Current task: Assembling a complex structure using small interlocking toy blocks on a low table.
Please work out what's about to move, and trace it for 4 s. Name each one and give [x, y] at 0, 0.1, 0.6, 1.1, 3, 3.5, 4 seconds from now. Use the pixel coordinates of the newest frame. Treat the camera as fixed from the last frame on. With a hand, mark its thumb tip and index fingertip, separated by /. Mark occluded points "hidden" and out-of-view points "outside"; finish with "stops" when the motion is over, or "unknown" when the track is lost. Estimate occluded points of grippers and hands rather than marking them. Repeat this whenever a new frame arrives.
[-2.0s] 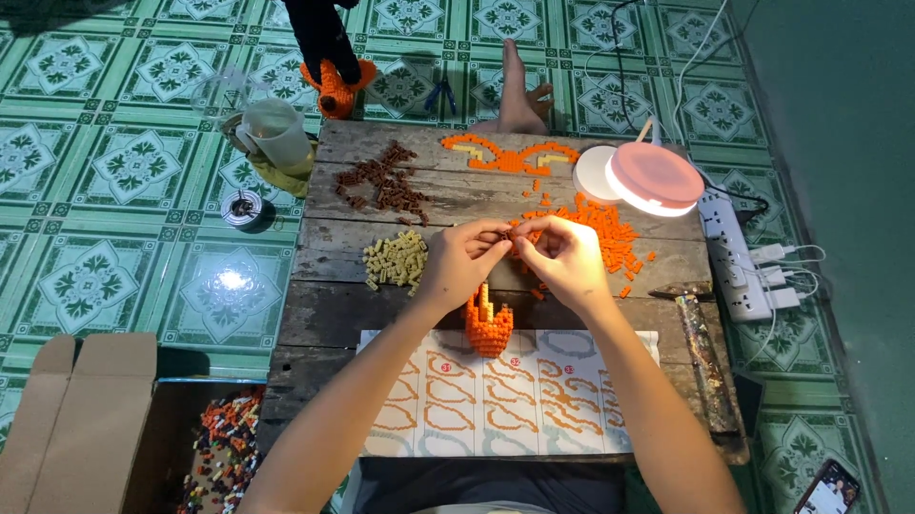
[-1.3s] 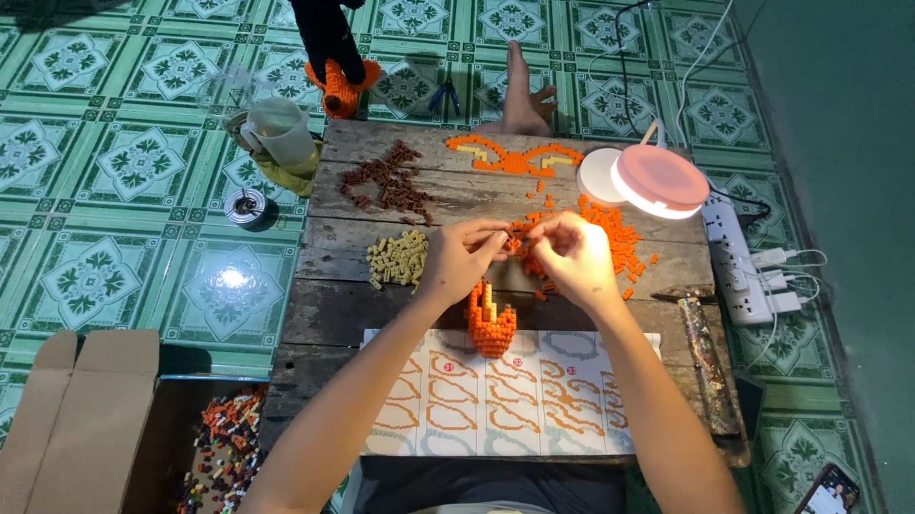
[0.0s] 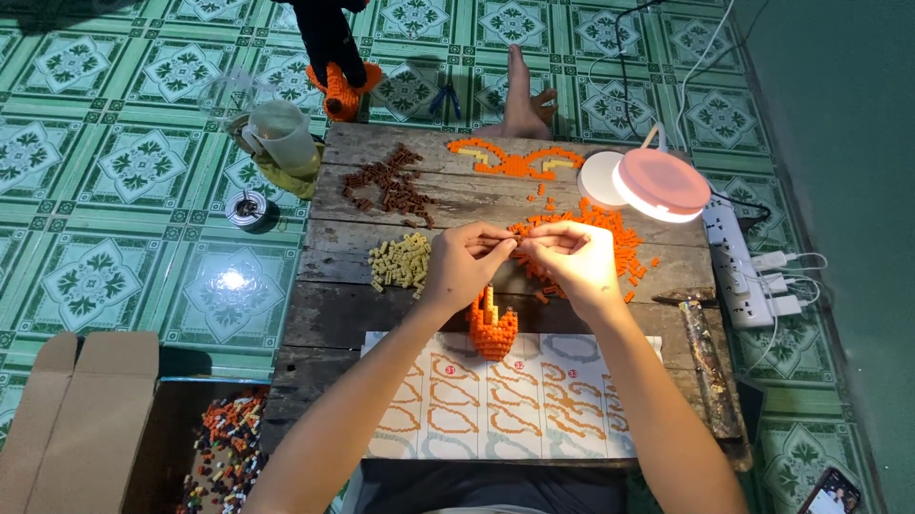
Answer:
rounded orange block structure: [493, 333] [493, 333] [493, 333] [493, 333] [498, 326] [505, 310] [506, 309]
right hand: [526, 245]/[528, 232] [524, 246]/[526, 231] [517, 245]/[519, 226] [524, 241]/[521, 230] [498, 292]/[489, 276] [516, 276]/[507, 265] [519, 276]/[509, 264]

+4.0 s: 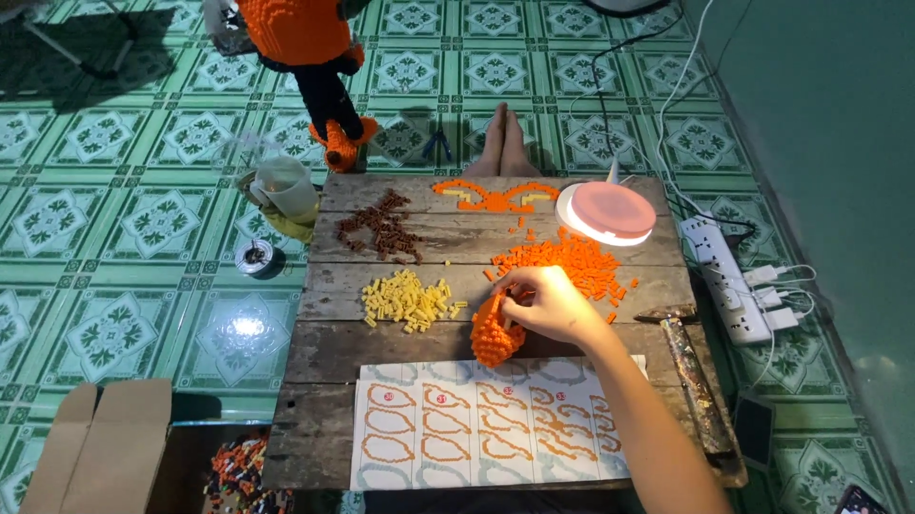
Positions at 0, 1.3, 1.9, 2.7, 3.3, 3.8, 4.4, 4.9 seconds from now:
rounded orange block structure: [495, 336] [495, 320] [488, 289] [497, 307] [485, 296] [496, 307] [497, 317] [489, 312]
left hand: outside [458, 308]/[450, 309] [514, 252]/[498, 250] [497, 278]/[508, 271] [492, 265]/[483, 264] [506, 275]/[497, 275] [513, 284]/[522, 286] [492, 284]/[496, 313]
right hand: [505, 303]/[495, 292] [510, 294]/[503, 276] [507, 285]/[504, 246] [518, 310]/[495, 269] [547, 275]/[530, 254] [592, 319]/[584, 317] [496, 252]/[495, 249] [426, 242]/[424, 235]

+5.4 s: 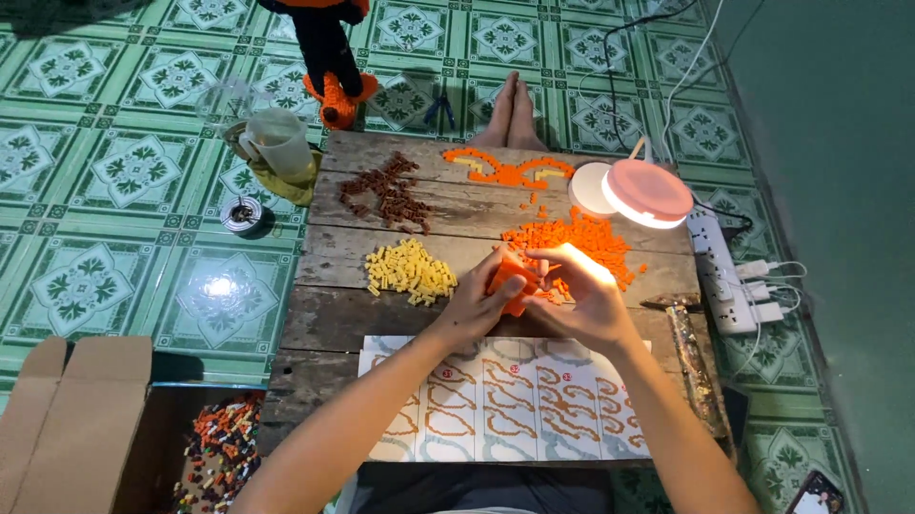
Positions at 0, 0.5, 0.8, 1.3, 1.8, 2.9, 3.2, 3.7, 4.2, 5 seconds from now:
rounded orange block structure: [512, 281] [512, 286] [513, 288] [518, 289] [518, 290] [496, 326] [498, 345] [504, 385] stops
flat orange and yellow block section: hidden hidden hidden hidden hidden [525, 370] [555, 343] [534, 267] [533, 261] [536, 258]
left hand: [527, 272]/[527, 285] [527, 277]/[524, 286] [528, 283]/[526, 285] [529, 273]/[523, 297] [520, 272]/[516, 296] [529, 299]/[520, 285] [520, 296]/[514, 312] [541, 335]/[539, 338] [521, 276]/[519, 272] [513, 272]/[514, 272]
right hand: [523, 304]/[525, 257] [524, 306]/[529, 249] [519, 304]/[523, 252] [520, 306]/[509, 264] [532, 297]/[525, 261] [533, 358]/[538, 337] [570, 337]/[554, 310] [553, 276]/[550, 269] [537, 280]/[543, 259] [530, 277]/[545, 262]

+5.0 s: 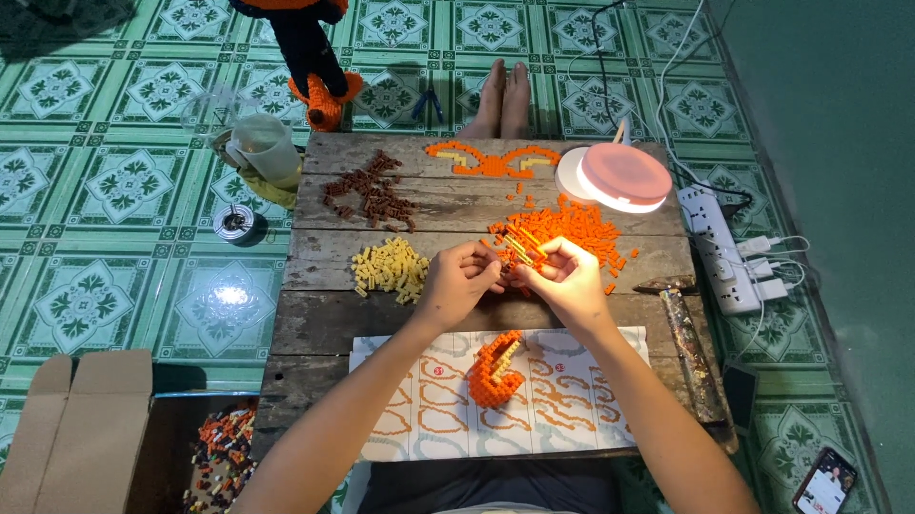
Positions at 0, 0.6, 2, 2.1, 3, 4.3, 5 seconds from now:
flat orange and yellow block section: [523, 250] [524, 252] [519, 248] [519, 250] [525, 261] [522, 265] [533, 266]
left hand: [501, 265]/[502, 265] [506, 268]/[502, 259] [408, 219]/[406, 214] [414, 216]/[413, 206] [509, 269]/[510, 264] stops
right hand: [518, 269]/[533, 253] [514, 273]/[526, 254] [517, 272]/[522, 245] [520, 268]/[523, 244] [521, 262]/[518, 256] [513, 268]/[510, 261] [513, 274]/[518, 256]

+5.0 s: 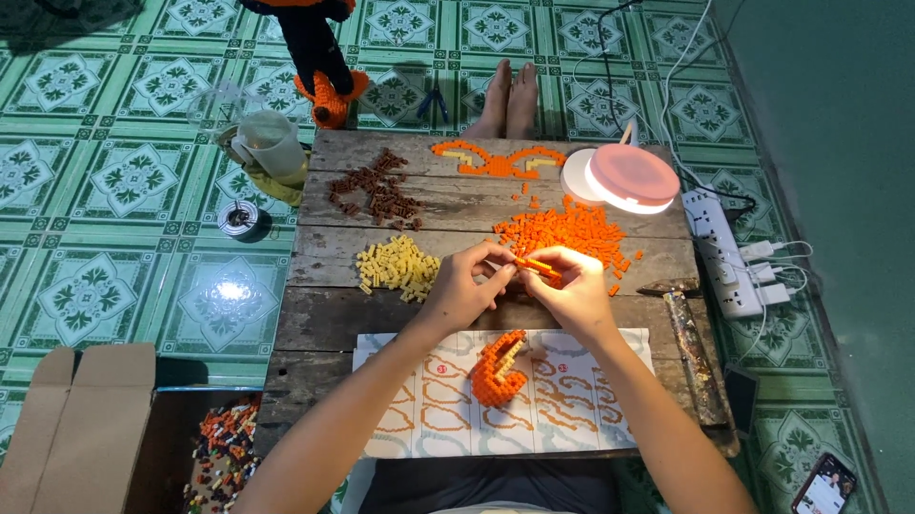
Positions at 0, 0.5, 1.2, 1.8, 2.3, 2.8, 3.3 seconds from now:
flat orange and yellow block section: [538, 267] [546, 265] [534, 255] [525, 261] [518, 258] [517, 257] [507, 258]
left hand: [509, 267]/[513, 261] [512, 273]/[518, 267] [475, 240]/[479, 229] [499, 264]/[504, 253] [505, 264]/[503, 252] [439, 254]/[433, 252] [497, 274]/[499, 262]

